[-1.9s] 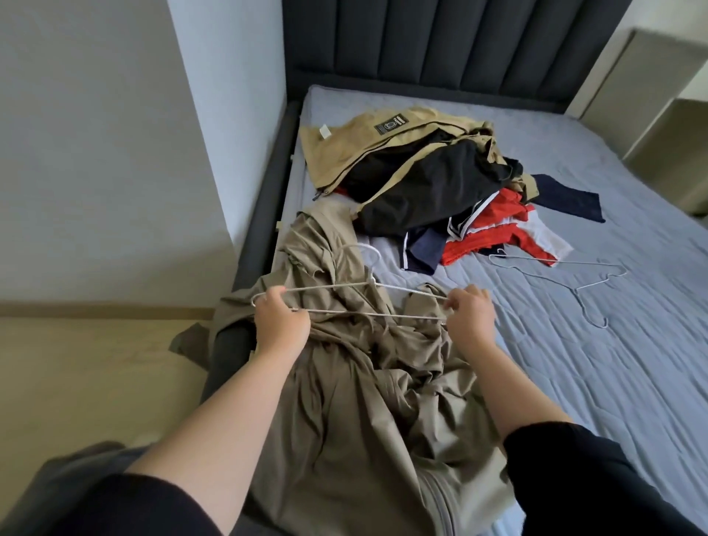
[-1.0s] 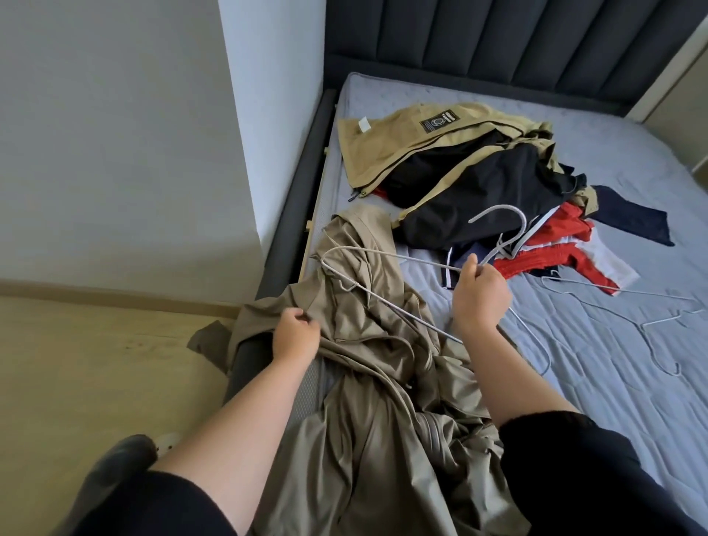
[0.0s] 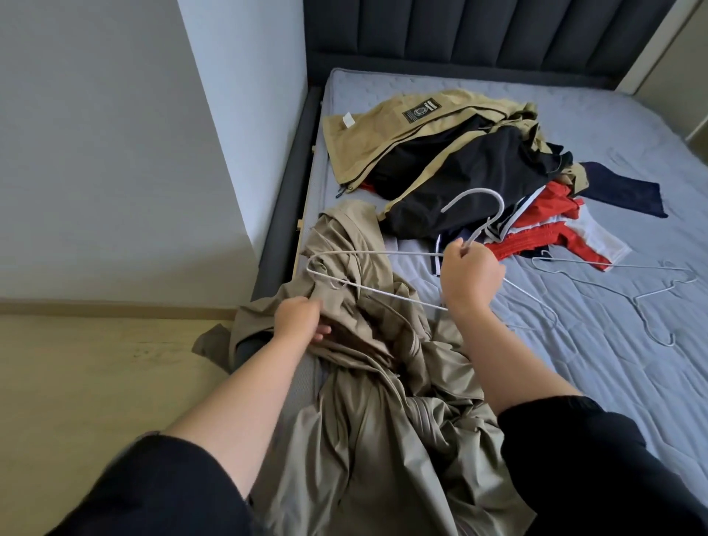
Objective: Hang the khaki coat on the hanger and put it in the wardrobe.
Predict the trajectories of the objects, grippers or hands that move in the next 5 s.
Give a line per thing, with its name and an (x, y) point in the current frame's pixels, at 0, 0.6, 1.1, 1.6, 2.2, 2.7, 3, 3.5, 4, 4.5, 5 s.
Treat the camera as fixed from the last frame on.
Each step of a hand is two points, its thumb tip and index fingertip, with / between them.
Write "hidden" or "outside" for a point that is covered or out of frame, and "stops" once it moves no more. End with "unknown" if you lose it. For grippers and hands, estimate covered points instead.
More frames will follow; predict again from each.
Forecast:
khaki zip-up coat: (382, 403) (374, 394) (365, 388) (369, 379) (365, 403) (364, 404) (364, 415) (387, 412) (392, 406) (383, 411) (381, 402)
white wire hanger: (448, 262) (415, 254) (389, 237) (407, 215) (338, 214) (275, 254) (292, 276) (303, 299) (304, 309) (317, 308) (320, 258)
left hand: (314, 306)/(318, 308) (304, 252)/(314, 257) (312, 205)/(327, 204) (293, 256)/(283, 224) (299, 255)/(288, 263) (250, 300)/(246, 314) (262, 317)/(259, 328) (259, 339)/(265, 339) (266, 340)/(273, 343) (270, 348)/(282, 345) (279, 288)/(275, 305)
right hand: (466, 241)/(459, 268) (413, 251)/(417, 255) (381, 253)/(391, 260) (395, 220)/(411, 226) (318, 209)/(340, 236) (348, 300)/(360, 323) (350, 332)/(361, 341) (423, 296)/(416, 291) (479, 262)/(472, 263) (418, 250)/(409, 259) (364, 252)/(369, 277)

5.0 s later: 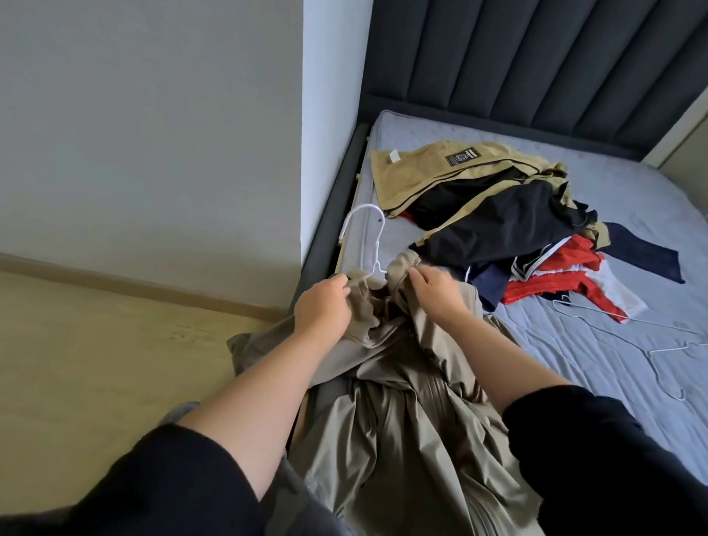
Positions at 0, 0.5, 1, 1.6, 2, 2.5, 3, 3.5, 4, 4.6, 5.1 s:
khaki zip-up coat: (404, 409) (307, 263) outside outside outside outside outside outside outside outside (44, 187)
white wire hanger: (377, 266) (297, 42) outside outside outside outside outside outside outside outside outside
left hand: (339, 286)/(336, 299) (225, 46)/(221, 65) outside outside outside outside outside outside outside outside outside
right hand: (414, 267)/(416, 288) (338, 27)/(326, 51) outside outside outside outside outside outside outside outside outside

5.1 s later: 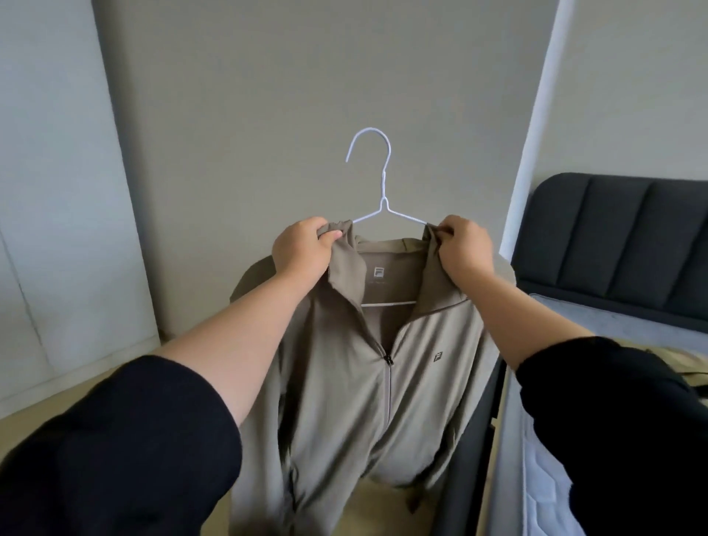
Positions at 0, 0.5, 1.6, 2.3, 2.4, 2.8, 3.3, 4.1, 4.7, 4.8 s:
khaki zip-up coat: (365, 381) (595, 362) outside outside outside outside outside outside outside outside
white wire hanger: (384, 207) (645, 1) (616, 460) (582, 476) stops
left hand: (334, 227)/(316, 244) (557, 46)/(527, 84) (556, 461)/(553, 464) outside outside outside outside outside outside outside
right hand: (449, 231)/(439, 234) outside outside/(701, 512) outside outside outside outside outside (636, 492)/(632, 494) (633, 492)/(629, 495)

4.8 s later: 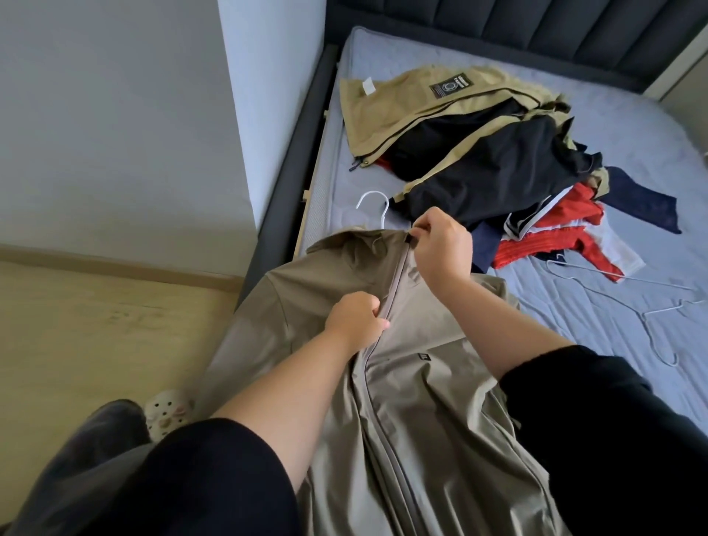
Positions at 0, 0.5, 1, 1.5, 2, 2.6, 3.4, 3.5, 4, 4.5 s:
khaki zip-up coat: (393, 392) (384, 374) (377, 377) (356, 355) (207, 252) outside hidden hidden hidden hidden
white wire hanger: (383, 221) (383, 221) (383, 221) (354, 190) outside hidden hidden hidden hidden hidden
left hand: (383, 321)/(361, 317) (345, 330)/(346, 294) (334, 331)/(338, 302) (288, 237)/(285, 224) outside unknown
right hand: (423, 227)/(418, 231) (425, 260)/(445, 248) (422, 268)/(424, 270) (403, 218)/(418, 236) outside unknown

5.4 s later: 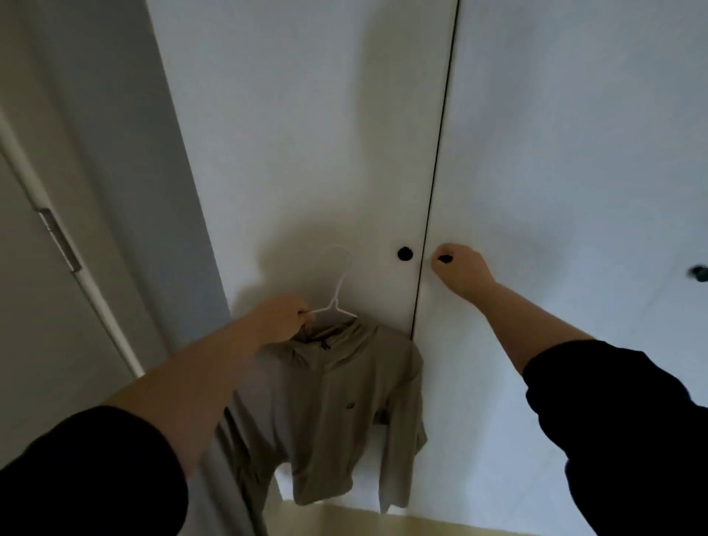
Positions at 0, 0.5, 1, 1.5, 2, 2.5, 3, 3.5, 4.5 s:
khaki zip-up coat: (326, 409) (300, 470) outside outside outside (519, 394) (478, 453) outside outside
white wire hanger: (334, 304) (347, 330) (482, 389) (637, 422) (603, 329) (517, 284) (451, 294) (304, 378) (231, 435)
white wardrobe door with black knob, right-hinged: (559, 254) (597, 317) outside outside stops
white wardrobe door with black knob, left-hinged: (310, 199) (310, 199) (310, 199) (310, 199) (310, 199) (300, 236) (292, 270) (184, 317) (127, 252)
left hand: (307, 310)/(301, 327) (325, 343)/(312, 358) (443, 395)/(426, 416) (580, 418)/(564, 429) (562, 328)/(549, 343) unknown
right hand: (435, 261)/(434, 269) (522, 336)/(537, 377) outside outside (661, 380)/(700, 419) (529, 316)/(539, 328) (454, 342)/(453, 340) (310, 420)/(308, 409) (222, 464)/(220, 459)

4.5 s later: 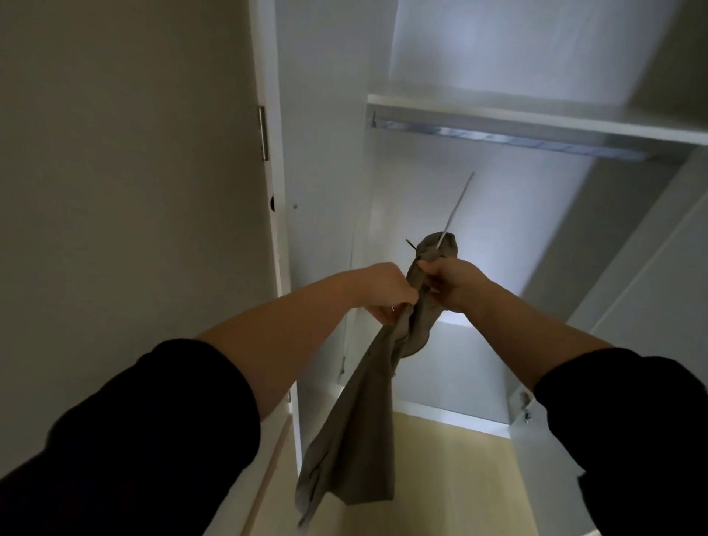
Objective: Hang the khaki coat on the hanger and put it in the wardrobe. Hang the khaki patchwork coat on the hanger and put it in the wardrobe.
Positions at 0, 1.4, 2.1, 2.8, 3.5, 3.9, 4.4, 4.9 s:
khaki zip-up coat: (371, 398) (420, 218) (403, 222) (445, 212) (445, 212) hidden hidden hidden
white wire hanger: (440, 241) (426, 140) (405, 151) (405, 151) hidden hidden hidden hidden
left hand: (416, 297)/(406, 307) (407, 164)/(415, 169) (390, 187)/(394, 190) (536, 242)/(544, 203) unknown
right hand: (416, 269)/(418, 265) (428, 200)/(422, 193) (437, 184)/(430, 184) (568, 244)/(586, 220) unknown

